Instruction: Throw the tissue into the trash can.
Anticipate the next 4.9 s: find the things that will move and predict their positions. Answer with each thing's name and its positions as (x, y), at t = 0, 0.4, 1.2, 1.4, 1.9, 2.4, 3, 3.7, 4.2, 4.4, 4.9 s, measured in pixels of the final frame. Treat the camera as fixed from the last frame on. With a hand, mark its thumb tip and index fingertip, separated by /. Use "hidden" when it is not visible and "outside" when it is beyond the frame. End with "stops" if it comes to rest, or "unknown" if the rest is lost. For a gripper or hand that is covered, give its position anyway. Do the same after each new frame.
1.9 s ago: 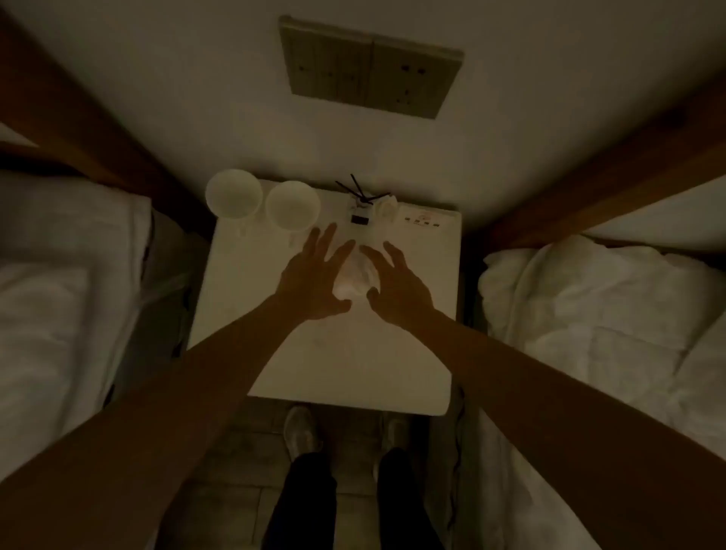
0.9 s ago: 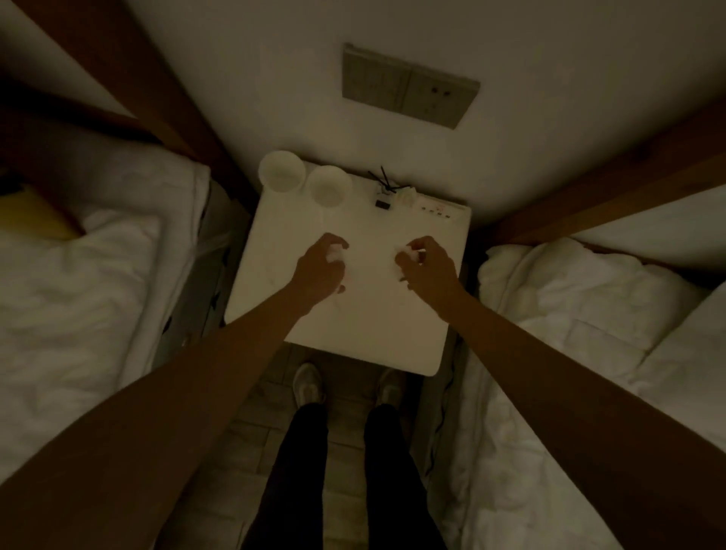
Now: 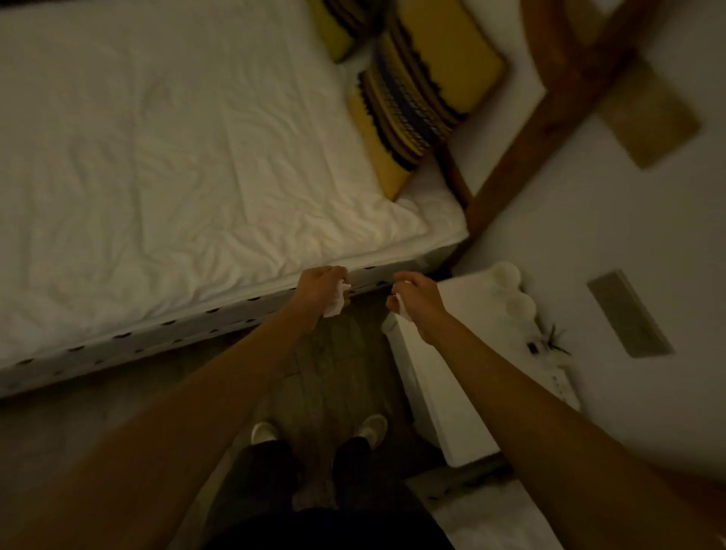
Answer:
crumpled white tissue: (337, 301) (133, 351) outside outside outside outside outside outside outside outside outside
crumpled white tissue: (402, 304) (207, 309) hidden hidden hidden outside outside outside outside outside outside
left hand: (343, 272)/(346, 285) (128, 322)/(131, 334) outside outside outside outside outside outside outside outside outside
right hand: (394, 286)/(392, 280) (181, 285)/(194, 308) outside outside outside outside outside outside outside outside outside

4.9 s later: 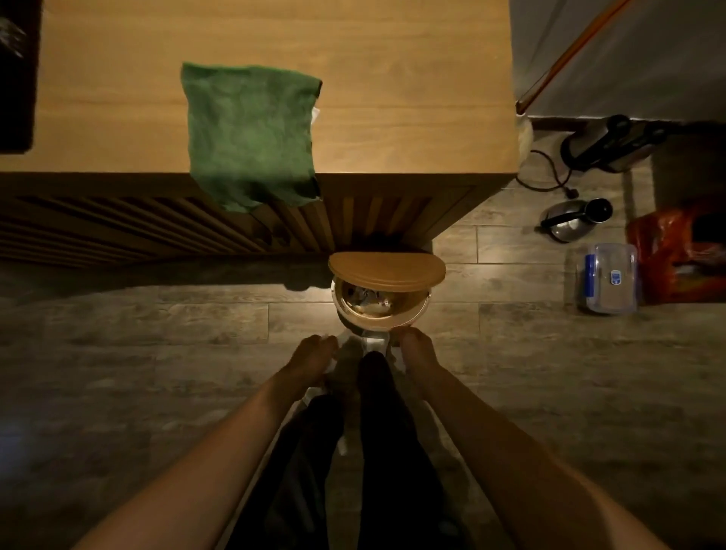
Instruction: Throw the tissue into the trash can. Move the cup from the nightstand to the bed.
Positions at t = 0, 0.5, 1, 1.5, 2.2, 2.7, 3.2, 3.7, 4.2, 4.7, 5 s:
crumpled white tissue: (332, 336) (363, 309) hidden hidden hidden hidden hidden hidden hidden hidden hidden
crumpled white tissue: (396, 355) (391, 322) hidden hidden hidden hidden hidden hidden hidden hidden hidden
left hand: (335, 340)/(335, 351) (368, 306)/(367, 312) (346, 309)/(321, 303) (269, 314)/(247, 285) outside unknown
right hand: (396, 337)/(390, 344) (393, 319)/(394, 317) (395, 319)/(393, 320) (357, 310)/(363, 308) outside unknown

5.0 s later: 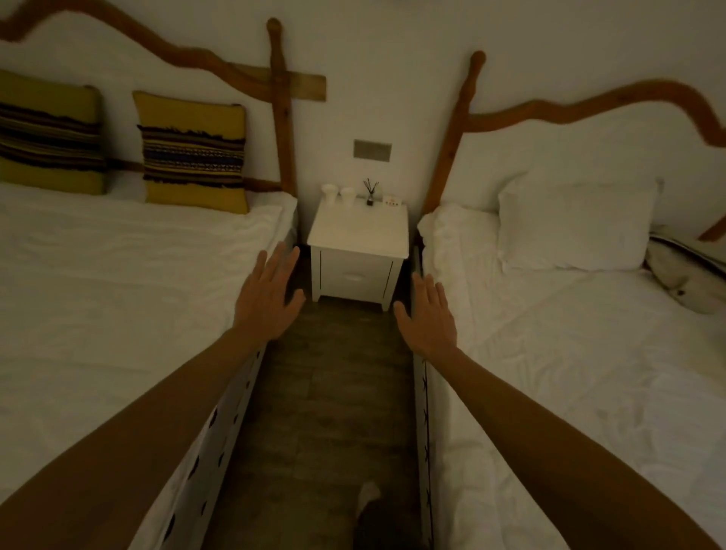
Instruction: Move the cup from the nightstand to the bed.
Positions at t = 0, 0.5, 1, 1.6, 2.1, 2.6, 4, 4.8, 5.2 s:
white cup: (330, 193) (330, 193) (330, 193) (330, 193) (331, 192) (322, 189) (195, 255) stops
white cup: (348, 195) (348, 195) (348, 195) (348, 195) (348, 196) (343, 193) (204, 242) stops
left hand: (302, 292)/(293, 252) (310, 202)/(300, 175) (306, 171)/(291, 155) (325, 193)/(310, 181) (336, 200)/(319, 188) (327, 195)/(316, 189) (210, 249)/(184, 257) (223, 234)/(180, 230) (261, 208)/(229, 198)
right hand: (397, 301)/(420, 273) (370, 208)/(386, 193) (348, 176)/(363, 170) (343, 189)/(356, 184) (341, 202)/(354, 190) (336, 200)/(346, 187) (205, 251)/(196, 234) (218, 231)/(208, 210) (259, 209)/(262, 191)

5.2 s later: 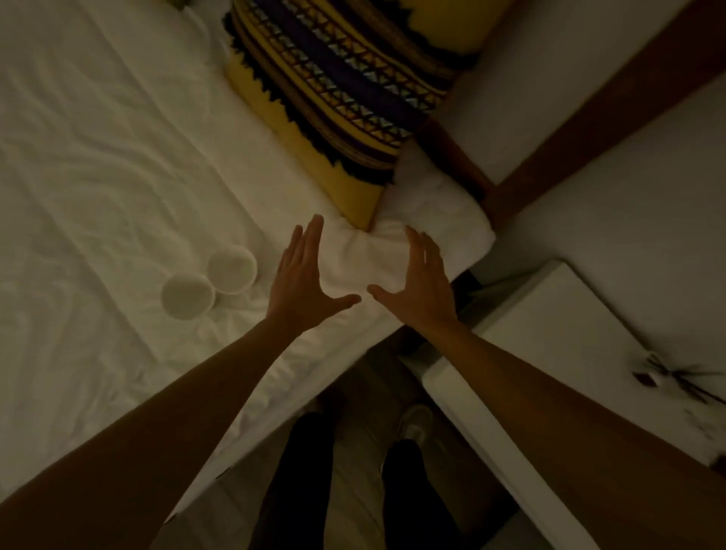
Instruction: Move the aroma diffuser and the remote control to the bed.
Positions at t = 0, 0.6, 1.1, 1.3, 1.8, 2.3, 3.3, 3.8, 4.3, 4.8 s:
aroma diffuser with black reeds and white flower: (652, 375) (652, 375) (652, 375) (652, 375) (656, 377) (593, 326) (163, 320) (46, 388) (88, 373) (96, 369)
white remote control: (703, 426) (703, 426) (703, 426) (703, 426) (696, 423) (654, 390) (268, 302) (125, 344) (133, 337) (134, 336)
left hand: (363, 297)/(314, 219) (542, 371)/(546, 303) (642, 396)/(645, 342) (655, 396)/(662, 352) (667, 382)/(668, 363) (594, 324)/(598, 321) (167, 324)/(157, 306) (55, 390)/(41, 379) (94, 372)/(71, 358) (103, 373)/(82, 354)
right hand: (364, 285)/(410, 227) (581, 394)/(620, 385) (701, 450)/outside (715, 441)/outside (701, 436)/(704, 425) (663, 405)/(664, 389) (285, 305)/(273, 293) (135, 342)/(122, 334) (155, 326)/(142, 325) (152, 330)/(136, 310)

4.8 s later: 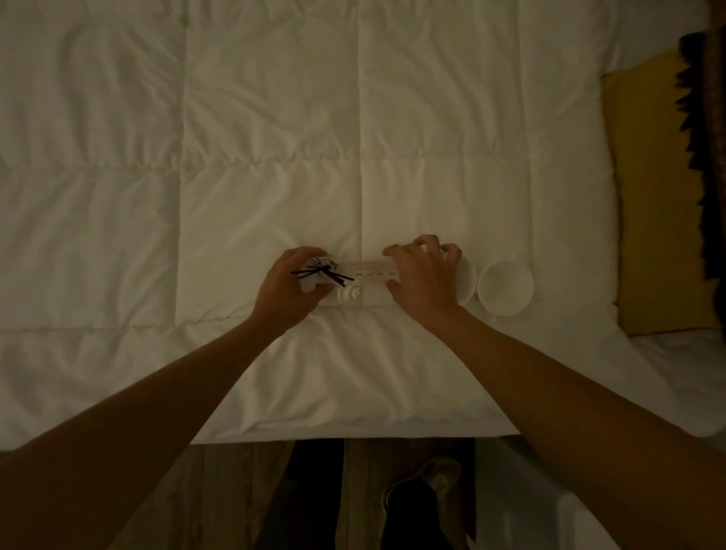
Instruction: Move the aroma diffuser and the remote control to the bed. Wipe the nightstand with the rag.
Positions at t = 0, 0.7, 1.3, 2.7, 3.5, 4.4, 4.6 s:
white remote control: (370, 272) (387, 288) hidden hidden hidden hidden hidden
left hand: (329, 287)/(323, 256) (318, 346)/(268, 240) outside unknown
right hand: (390, 280)/(388, 251) (413, 321)/(439, 253) outside/(322, 395) unknown

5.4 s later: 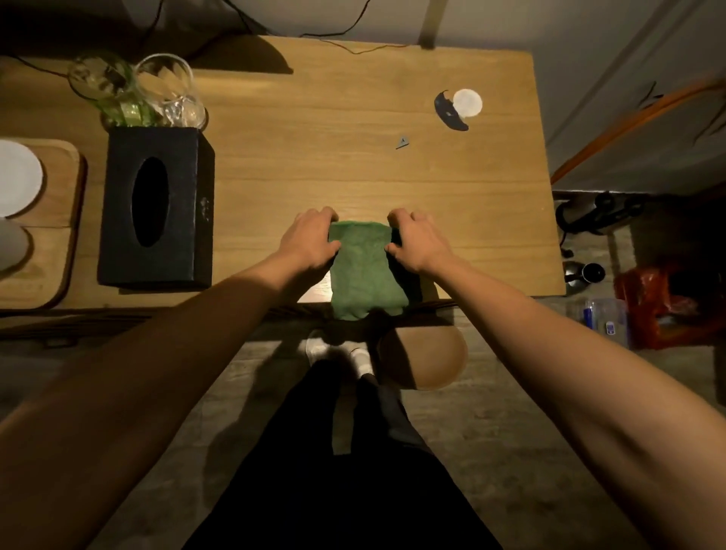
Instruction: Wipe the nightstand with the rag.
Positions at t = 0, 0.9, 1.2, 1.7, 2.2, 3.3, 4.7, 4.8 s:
green rag: (366, 269) (276, 284) (128, 375) outside outside outside hidden hidden
left hand: (339, 241)/(332, 219) (206, 261)/(212, 258) (59, 396)/(57, 391) outside outside outside unknown
right hand: (388, 244)/(393, 217) (292, 259)/(290, 258) (163, 347)/(172, 343) outside outside outside unknown

